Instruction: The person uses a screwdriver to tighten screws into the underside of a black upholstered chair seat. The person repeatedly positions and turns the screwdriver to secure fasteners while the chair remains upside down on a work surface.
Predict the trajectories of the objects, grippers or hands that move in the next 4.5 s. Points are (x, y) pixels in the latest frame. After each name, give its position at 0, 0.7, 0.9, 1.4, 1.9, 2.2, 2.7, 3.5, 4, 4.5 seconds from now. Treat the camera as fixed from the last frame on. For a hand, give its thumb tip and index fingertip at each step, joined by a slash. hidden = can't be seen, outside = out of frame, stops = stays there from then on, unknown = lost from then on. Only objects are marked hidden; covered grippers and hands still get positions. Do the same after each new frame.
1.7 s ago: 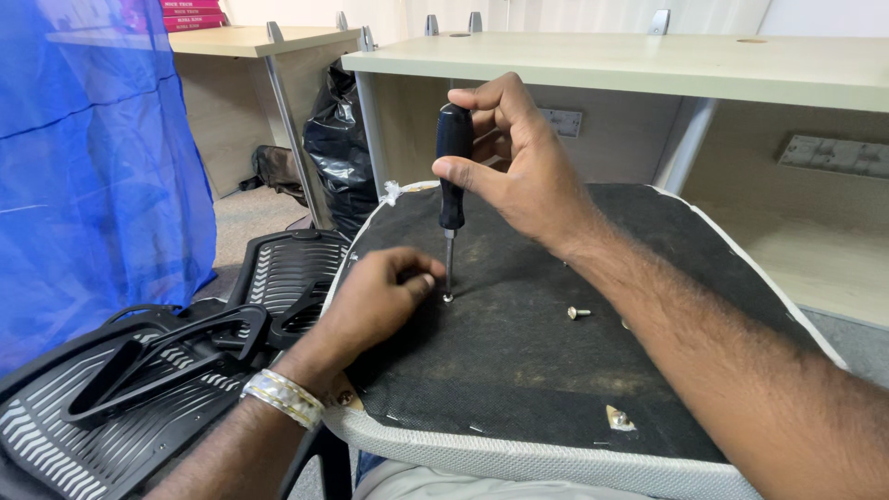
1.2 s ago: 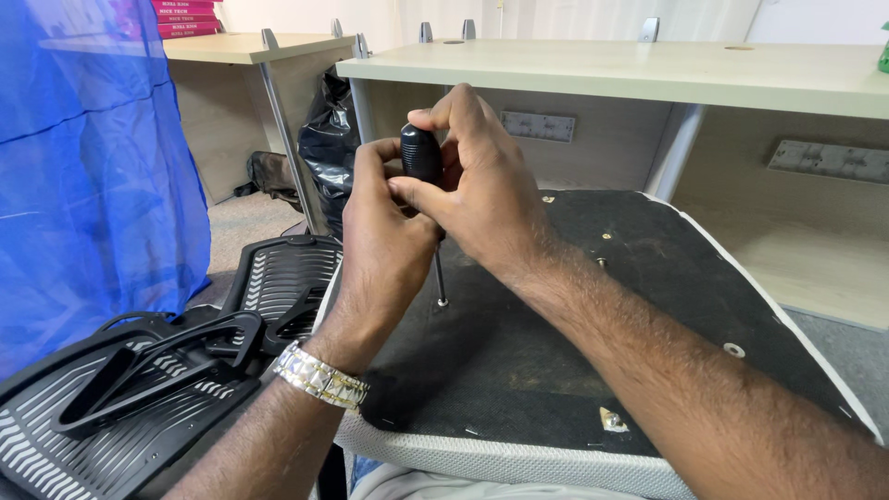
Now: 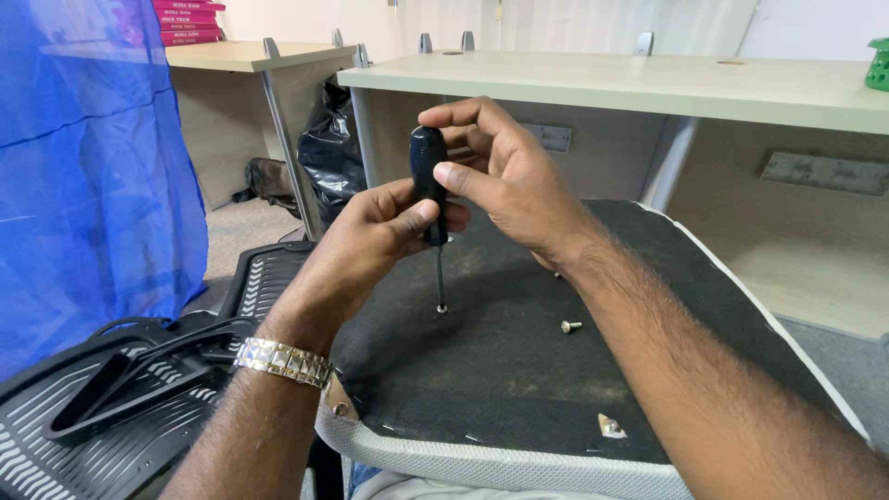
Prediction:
left hand: (432, 202)/(454, 205) (435, 206)/(414, 118) (448, 214)/(426, 111) (443, 200)/(410, 110) (426, 196)/(408, 117) (431, 196)/(410, 121) (416, 170)/(396, 132) (442, 162)/(404, 121) (431, 167)/(425, 148) (419, 162)/(406, 149)
right hand: (440, 172)/(425, 122) (428, 185)/(441, 136) (421, 180)/(446, 134) (445, 171)/(435, 132) (468, 140)/(448, 111) (446, 169)/(421, 123) (431, 179)/(439, 126) (434, 208)/(432, 129) (459, 160)/(439, 116) (443, 171)/(434, 119)

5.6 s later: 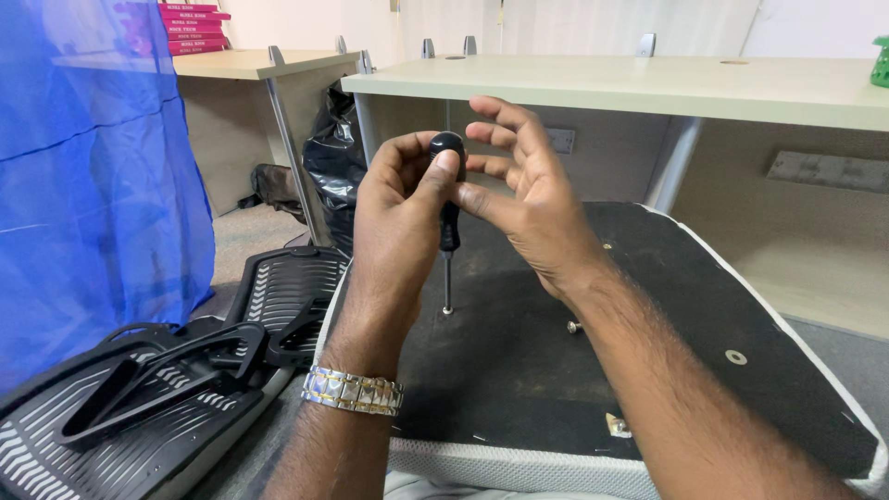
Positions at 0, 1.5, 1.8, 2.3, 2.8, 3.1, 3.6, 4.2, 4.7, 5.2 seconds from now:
black-handled screwdriver: (449, 221) (456, 228) (457, 227) (456, 225) (458, 221) (456, 223) (453, 228) (460, 223) (481, 227) (493, 232)
silver screw: (447, 310) (449, 312) (449, 313) (449, 312) (451, 311) (448, 311) (448, 312) (453, 312) (469, 316) (481, 318)
left hand: (448, 150)/(448, 140) (455, 158)/(446, 155) (475, 177)/(450, 155) (460, 169)/(459, 158) (447, 161)/(461, 150) (456, 167)/(451, 153) (475, 159)/(445, 153) (463, 156)/(464, 140) (480, 160)/(490, 145) (522, 153)/(484, 140)
right hand: (457, 193)/(475, 107) (443, 199)/(465, 133) (435, 205)/(471, 136) (459, 211)/(475, 120) (476, 185)/(455, 120) (469, 182)/(452, 125) (456, 195)/(453, 136) (467, 190)/(465, 116) (497, 182)/(478, 133) (495, 190)/(493, 141)

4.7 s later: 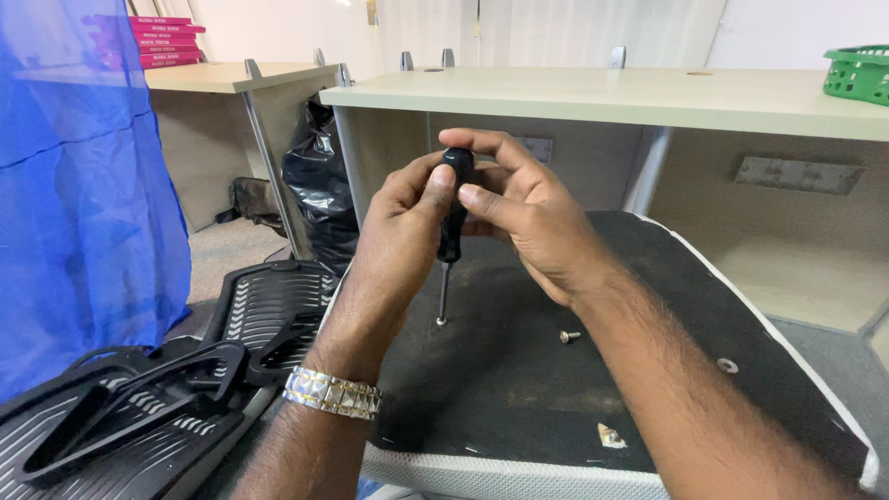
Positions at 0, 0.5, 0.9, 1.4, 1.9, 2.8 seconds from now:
black-handled screwdriver: (450, 233) (461, 238) (459, 242) (434, 234) (413, 234) (401, 230)
silver screw: (440, 321) (452, 322) (450, 324) (438, 321) (419, 320) (401, 316)
left hand: (447, 169)/(458, 154) (485, 161)/(450, 150) (497, 171)/(460, 164) (434, 155)/(448, 153) (396, 150)/(428, 155) (361, 176)/(371, 164)
right hand: (462, 190)/(444, 142) (462, 197)/(459, 150) (452, 207)/(459, 158) (447, 199)/(448, 118) (419, 200)/(389, 138) (385, 197)/(387, 136)

